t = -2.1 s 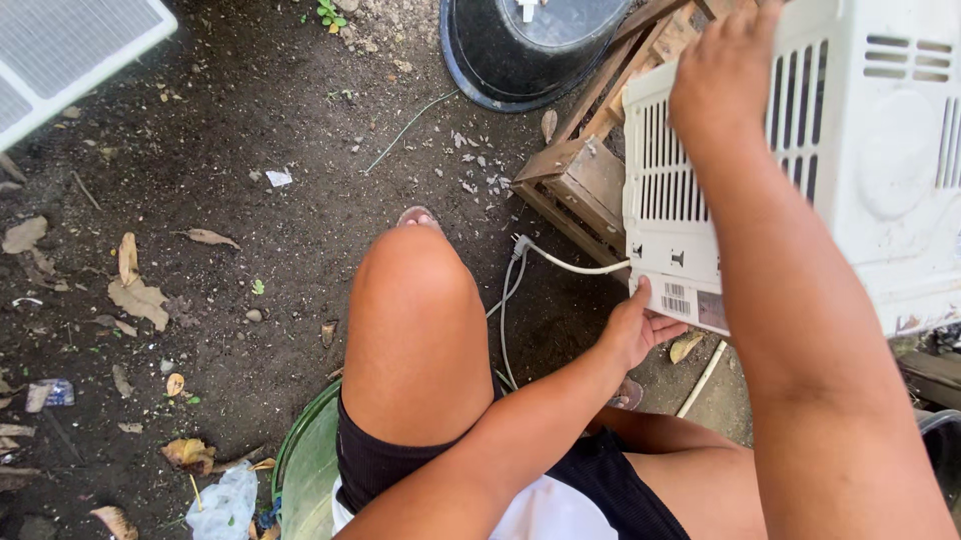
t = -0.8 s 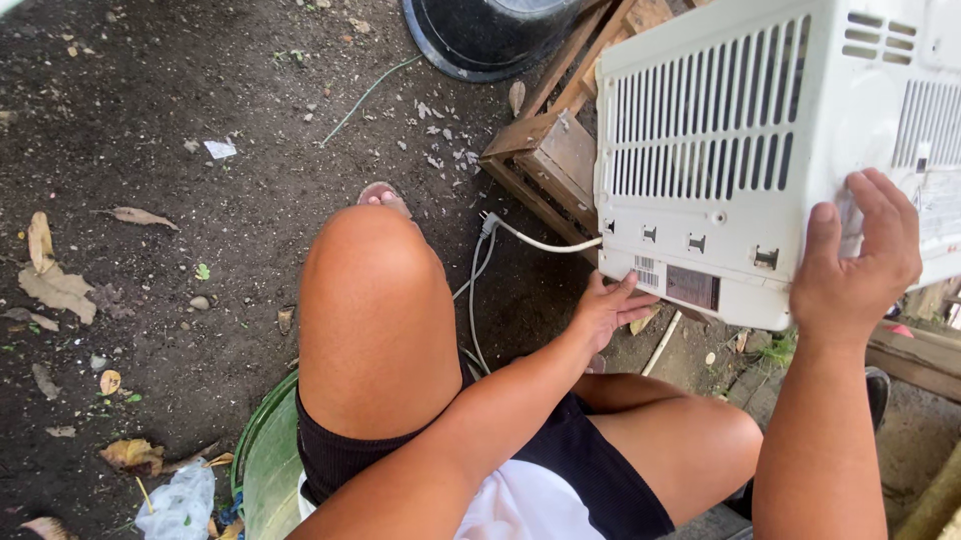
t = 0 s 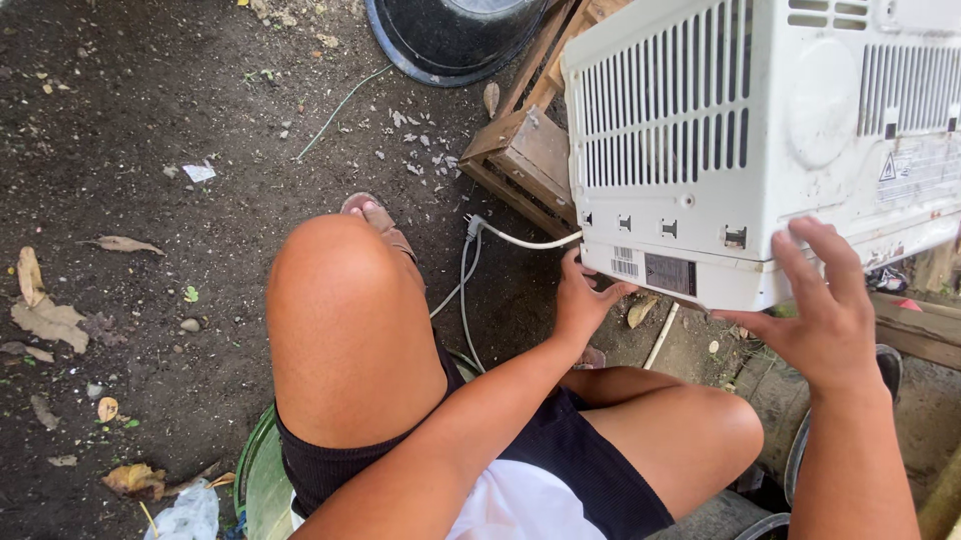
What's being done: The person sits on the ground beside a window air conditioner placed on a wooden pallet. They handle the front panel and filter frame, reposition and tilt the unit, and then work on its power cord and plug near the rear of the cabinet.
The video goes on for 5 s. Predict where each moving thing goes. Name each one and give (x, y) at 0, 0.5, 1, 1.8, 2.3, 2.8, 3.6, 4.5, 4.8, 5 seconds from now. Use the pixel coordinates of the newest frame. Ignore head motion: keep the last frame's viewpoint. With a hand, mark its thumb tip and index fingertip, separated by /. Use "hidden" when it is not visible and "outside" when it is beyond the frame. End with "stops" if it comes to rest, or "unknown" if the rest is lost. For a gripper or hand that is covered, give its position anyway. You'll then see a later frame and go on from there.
white window air conditioner: (769, 138) (766, 139) (776, 128) (735, 131) (706, 129) (683, 121) (649, 119) (731, 121) (777, 134) (791, 131)
left hand: (635, 286)/(580, 251) (643, 291)/(627, 228) (637, 283)/(626, 231) (596, 282)/(568, 214) (603, 274)/(584, 215) (585, 275)/(568, 217) outside outside outside outside
right hand: (719, 312)/(777, 237) (726, 306)/(790, 249) (721, 307)/(788, 241) (708, 298)/(785, 179) (715, 294)/(790, 188) (683, 212)/(745, 154) (636, 185)/(686, 144) (666, 183)/(729, 126) (672, 193)/(733, 134) (678, 193)/(738, 138)

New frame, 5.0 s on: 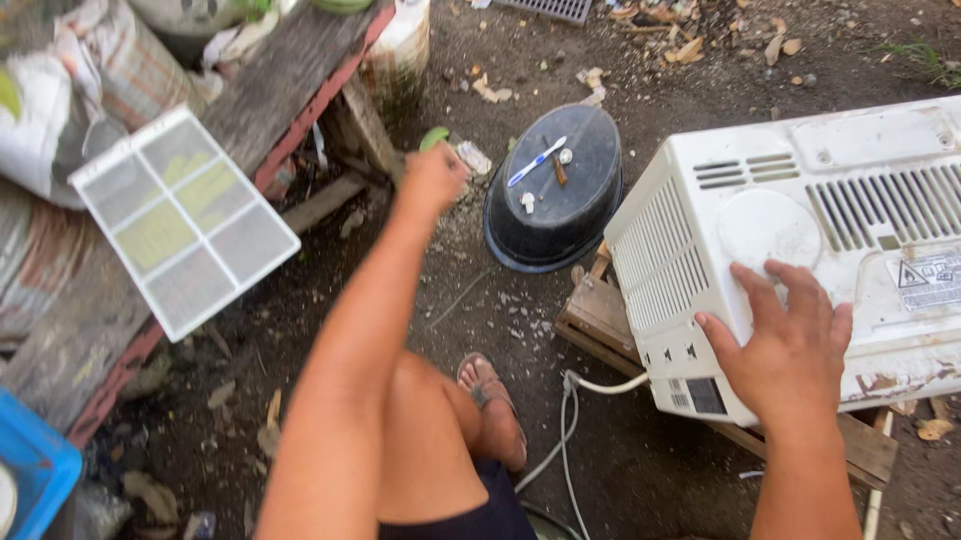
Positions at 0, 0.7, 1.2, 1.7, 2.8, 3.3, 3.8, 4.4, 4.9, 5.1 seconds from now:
white window air conditioner: (796, 258) (827, 275) (824, 275) (876, 264) stops
red-handled screwdriver: (382, 144) (551, 191) (564, 196) hidden (678, 311) (714, 341) (713, 343) hidden hidden hidden
small metal screw: hidden hidden hidden hidden (710, 332) (736, 340) (726, 340) (716, 343) (718, 350) (708, 348)
left hand: (461, 167)/(450, 162) (538, 195)/(541, 198) (555, 197)/(556, 197) (624, 243)/(621, 241) (699, 332)/(686, 316) (696, 353)/(716, 334) (693, 358)/(711, 335) (707, 355)/(705, 324) (720, 364)/(721, 339) (715, 354)/(709, 334)
right hand: (700, 323)/(740, 271) (708, 337)/(745, 286) (706, 342)/(744, 291) (699, 330)/(733, 286) (726, 343)/(731, 328) (746, 346)/(747, 331) (742, 344)/(742, 332) (729, 346)/(733, 333) (728, 351)/(738, 339) (721, 347)/(733, 335)

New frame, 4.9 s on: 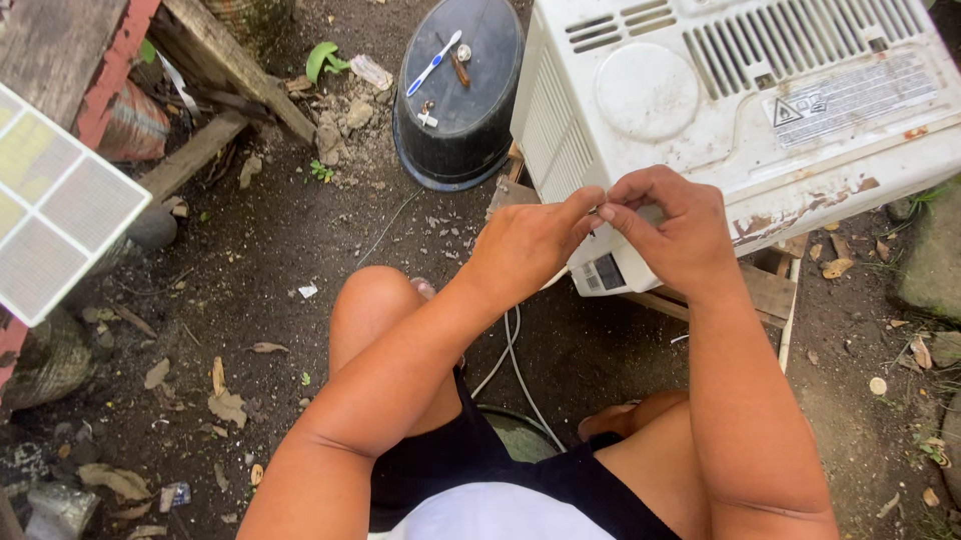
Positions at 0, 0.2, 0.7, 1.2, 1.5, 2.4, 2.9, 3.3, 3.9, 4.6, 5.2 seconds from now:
white window air conditioner: (739, 108) (739, 108) (704, 120) (709, 114) (707, 113) (705, 122) (702, 123) (700, 126) (700, 129) (709, 125) (712, 137)
left hand: (598, 223)/(595, 197) (595, 215)/(589, 196) (569, 288)/(560, 279) (575, 289)/(569, 279) (576, 287)/(569, 280) (567, 284)/(572, 284) (578, 282)/(568, 285) (575, 291)/(579, 286) (571, 286)/(573, 286) (563, 288)/(575, 285) (564, 286)/(563, 281)
right hand: (607, 209)/(615, 196) (600, 207)/(611, 193) (614, 194)/(627, 177) (617, 194)/(629, 186) (616, 195)/(628, 188) (615, 197)/(632, 205) (613, 196)/(632, 206) (611, 197)/(632, 209) (642, 205)/(662, 226) (607, 291)/(685, 271) (599, 297)/(590, 294)

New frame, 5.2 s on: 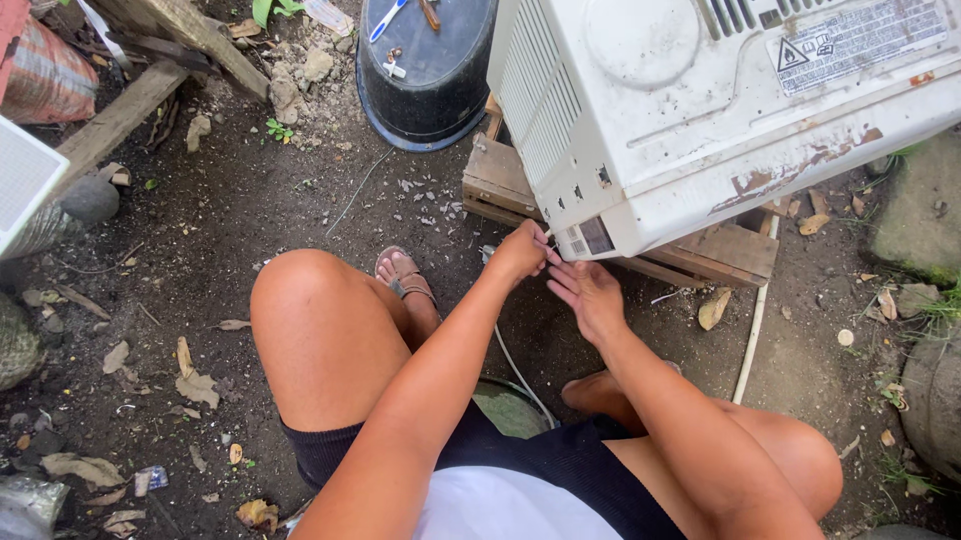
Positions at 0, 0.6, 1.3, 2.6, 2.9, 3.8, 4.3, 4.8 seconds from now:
white window air conditioner: (709, 72) (709, 72) (709, 72) (691, 105) stops
left hand: (545, 248)/(543, 243) (547, 246)/(544, 236) (555, 246)/(547, 233) (629, 272)/(674, 238) (570, 191)/(560, 159) (503, 265)/(507, 274) (514, 273)/(518, 285) (508, 259)/(505, 270)
right hand: (581, 258)/(571, 255) (579, 257)/(535, 262) (508, 259)/(509, 248) (508, 261)/(505, 254) (506, 256)/(504, 255) (555, 238)/(544, 231) stops

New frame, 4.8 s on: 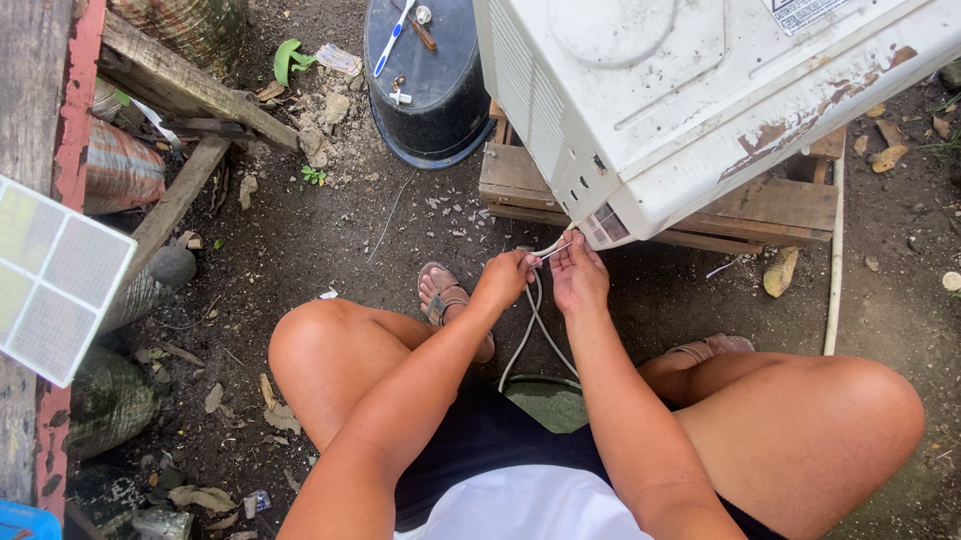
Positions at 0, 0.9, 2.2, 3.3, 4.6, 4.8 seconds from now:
red-handled screwdriver: (544, 255) (544, 259) (544, 261) (549, 255) (567, 250) (557, 249)
left hand: (538, 253)/(538, 265) (537, 249)/(538, 257) (553, 250)/(542, 262) (550, 237)/(542, 255) (563, 249)/(558, 259) (564, 243)/(562, 255)
right hand: (580, 220)/(573, 214) (571, 220)/(565, 217) (562, 221)/(556, 218) (567, 210)/(561, 215) (636, 247)/(611, 248) (577, 219)/(559, 214)

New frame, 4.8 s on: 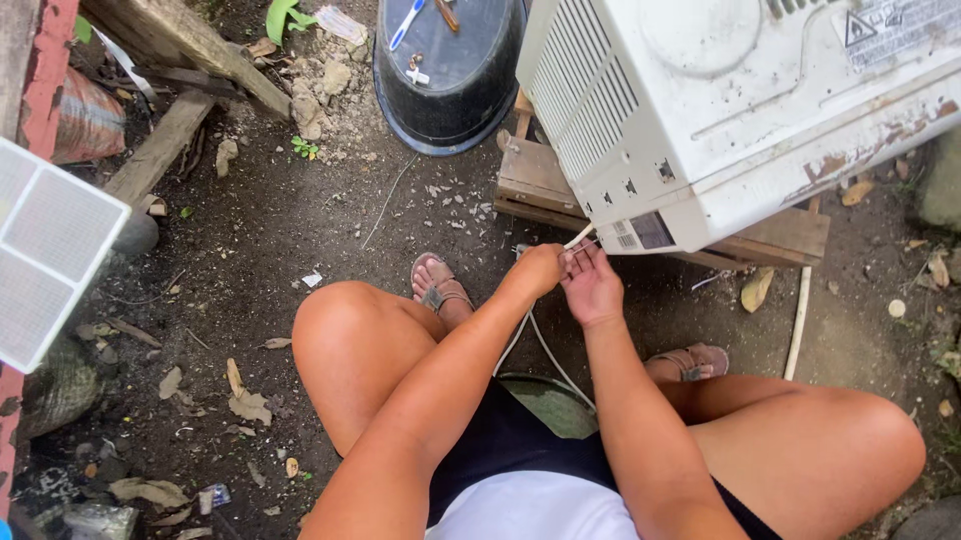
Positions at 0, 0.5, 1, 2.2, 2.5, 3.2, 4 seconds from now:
red-handled screwdriver: (572, 255) (573, 255) (570, 261) (571, 260) (574, 259) (547, 276) (562, 282)
left hand: (577, 250)/(571, 261) (576, 258)/(571, 254) (569, 262)/(569, 258) (581, 265)/(568, 257) (576, 256)/(575, 266) (546, 277)/(545, 276) (587, 283)/(586, 285)
right hand: (601, 228)/(582, 222) (585, 224)/(579, 219) (591, 226)/(587, 223) (594, 220)/(590, 218) (601, 215)/(590, 220) (581, 242)/(579, 236) (557, 294)/(559, 289)

